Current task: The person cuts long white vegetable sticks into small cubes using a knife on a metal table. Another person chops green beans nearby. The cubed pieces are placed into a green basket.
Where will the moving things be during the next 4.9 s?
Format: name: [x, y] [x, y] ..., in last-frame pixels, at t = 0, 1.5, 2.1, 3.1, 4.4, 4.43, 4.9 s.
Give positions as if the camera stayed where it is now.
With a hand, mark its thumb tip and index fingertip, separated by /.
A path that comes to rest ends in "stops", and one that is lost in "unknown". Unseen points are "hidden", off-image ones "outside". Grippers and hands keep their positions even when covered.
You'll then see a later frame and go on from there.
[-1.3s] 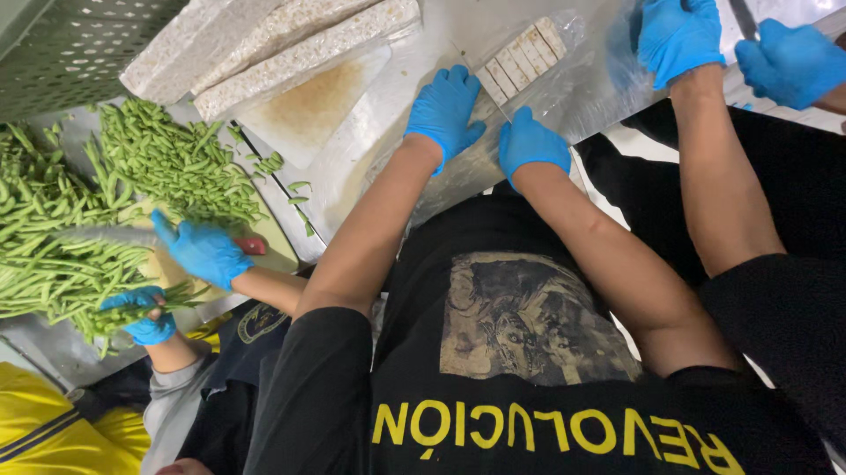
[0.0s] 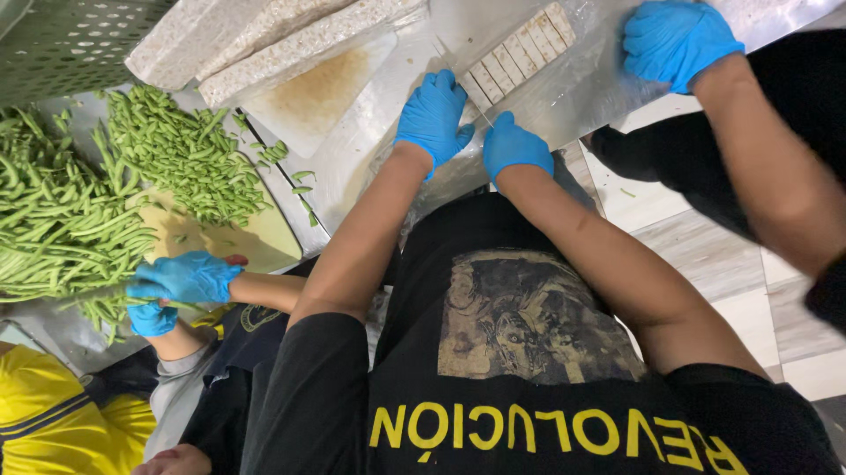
steel-handled knife: [471, 98] [473, 106] [465, 106] [454, 110] [452, 119] [450, 121] [456, 124]
long white tempeh block: [486, 82] [502, 71] [500, 69] [492, 73] [493, 62] stops
left hand: [468, 128]/[453, 99] [474, 130]/[453, 109] [468, 129]/[446, 108] [448, 136]/[433, 113] [454, 143]/[429, 122] [453, 144]/[429, 121] [452, 143]/[428, 114]
right hand: [496, 132]/[509, 132] [499, 135]/[511, 133] [492, 140]/[505, 137] [481, 143]/[494, 141] stops

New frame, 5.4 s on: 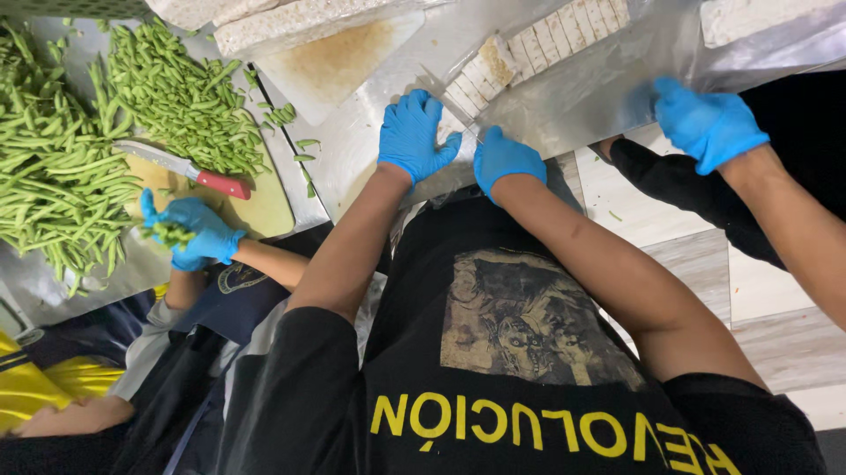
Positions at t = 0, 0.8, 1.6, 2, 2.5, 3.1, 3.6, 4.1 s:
steel-handled knife: [463, 116] [460, 122] [446, 129] [448, 136] [448, 143] [443, 132] [442, 25] outside
clear plastic wrapper: [553, 84] [553, 84] [553, 84] [553, 84] [553, 84] [553, 84] [553, 84] [552, 57]
left hand: [456, 140]/[434, 110] [453, 145]/[429, 118] [430, 147]/[417, 126] [432, 141]/[416, 120] [425, 135]/[405, 127] [427, 130]/[409, 125] [447, 135]/[408, 93] [411, 129]/[398, 110]
right hand: [481, 150]/[497, 144] [479, 156]/[490, 155] [468, 160]/[480, 157] [473, 150]/[478, 148] [466, 163]/[479, 161] [464, 167]/[483, 159] [467, 30]/[458, 11] outside

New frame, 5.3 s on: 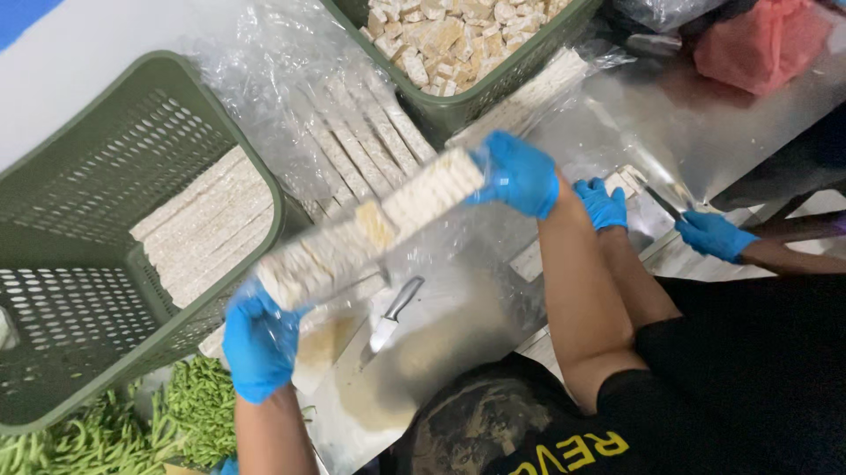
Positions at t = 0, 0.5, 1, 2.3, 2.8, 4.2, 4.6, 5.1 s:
clear plastic wrapper: [381, 251] [399, 172] [416, 103] [369, 102] [408, 34] [311, 376] [238, 161] hidden
right hand: [498, 141]/[478, 145] [473, 204]/[460, 207] [496, 279]/[491, 277] [445, 8]/[442, 12] outside [416, 321]/[401, 283] [364, 148]/[356, 129] [265, 141]/[273, 135]

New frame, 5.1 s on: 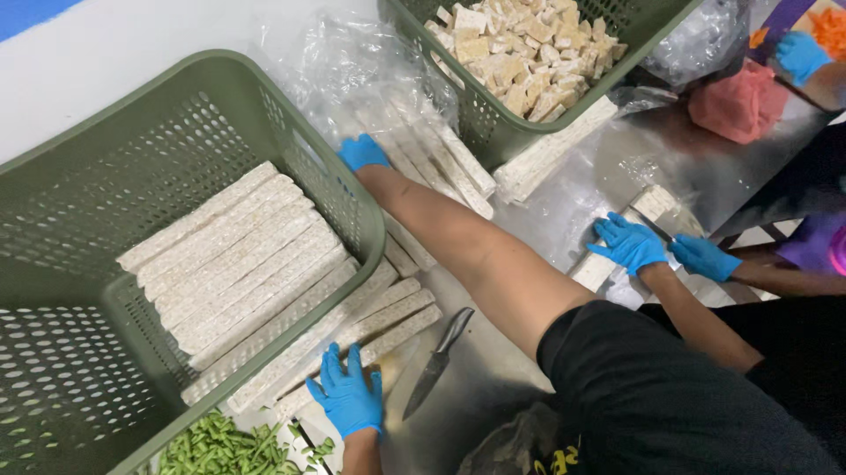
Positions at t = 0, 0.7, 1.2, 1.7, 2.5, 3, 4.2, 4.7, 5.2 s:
long white tempeh block: [364, 356] [371, 356] [371, 360] [377, 369] [474, 412] [470, 398] [466, 398] [474, 394] [481, 388]
clear plastic wrapper: hidden hidden hidden [377, 361] [470, 402] [465, 387] [463, 385] [472, 383] [478, 377]
left hand: [374, 371]/[350, 345] [391, 357]/[365, 344] [390, 356]/[366, 343] [405, 362]/[374, 351] [481, 425]/[466, 386] [476, 410]/[461, 387] [472, 399]/[453, 381] [480, 405]/[464, 378] [488, 389]/[488, 369]
right hand: [323, 163]/[328, 157] [393, 171]/[423, 143] [350, 210]/[323, 201] [457, 335]/[438, 309] [524, 379]/[498, 349] [507, 368]/[498, 346] [489, 383]/[476, 363] [508, 362]/[510, 356] [532, 370]/[521, 350]

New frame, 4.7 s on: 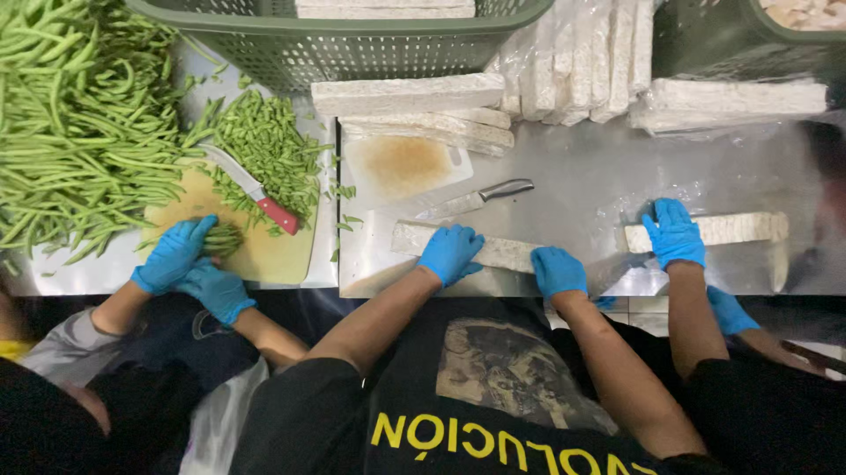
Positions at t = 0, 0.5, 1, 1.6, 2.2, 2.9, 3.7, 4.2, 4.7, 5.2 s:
long white tempeh block: [486, 251] [494, 251] [484, 248] [486, 242] [479, 230] [493, 241] [499, 230] [495, 228] [472, 233] [468, 235]
clear plastic wrapper: [486, 251] [496, 251] [488, 248] [492, 245] [494, 233] [499, 245] [498, 245] [508, 250] [493, 254] [493, 255]
left hand: [480, 269]/[483, 241] [494, 265]/[506, 251] [546, 256]/[538, 242] [499, 228]/[504, 224] [473, 225]/[467, 212] [477, 234]/[466, 216] [449, 201]/[434, 209] [466, 263]/[470, 222] [440, 274]/[439, 217] [430, 285]/[432, 210]
right hand: [527, 258]/[532, 256] [542, 277]/[546, 257] [560, 253]/[561, 247] [568, 229]/[567, 216] [504, 249]/[511, 226] [474, 281]/[483, 270] [437, 302]/[439, 295] [553, 223]/[578, 207] [562, 244]/[567, 227] [512, 204]/[498, 188]

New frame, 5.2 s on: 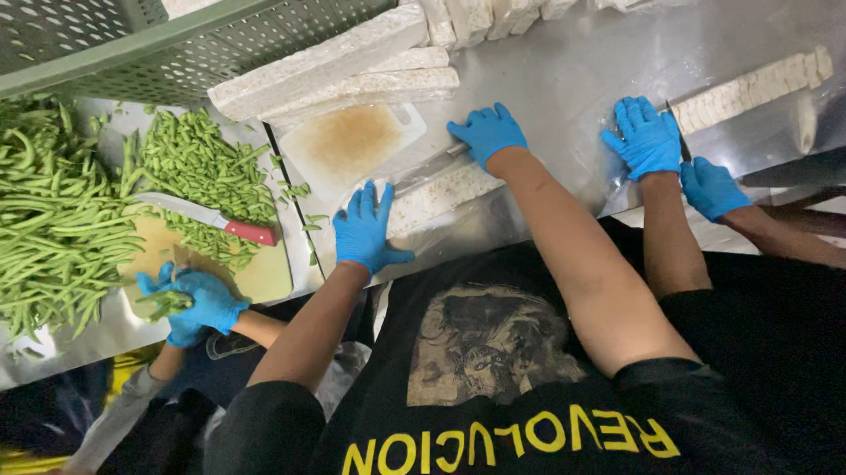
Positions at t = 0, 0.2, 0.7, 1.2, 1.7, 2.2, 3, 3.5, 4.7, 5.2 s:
steel-handled knife: [447, 156] [484, 122] [490, 178] [505, 154] [516, 155] [511, 179] [493, 173] [481, 175] [472, 184] [470, 177]
long white tempeh block: [434, 197] [435, 194] [409, 202] [429, 193] [447, 193] [416, 204] stops
left hand: [411, 261]/[387, 182] [413, 251]/[381, 184] [488, 155]/[492, 149] [492, 135]/[503, 124] [472, 132]/[483, 100] [491, 188]/[490, 159] [481, 182]/[477, 162] [467, 177]/[466, 163] [456, 188]/[453, 172] [458, 189]/[456, 171]
right hand: [472, 145]/[453, 132] [511, 127]/[508, 122] [490, 196]/[498, 178] [494, 173]/[516, 167] [516, 182]/[530, 177] [520, 206]/[529, 207] [506, 207]/[513, 207] [498, 208]/[504, 207] [488, 211]/[491, 208] [490, 210]/[492, 208]

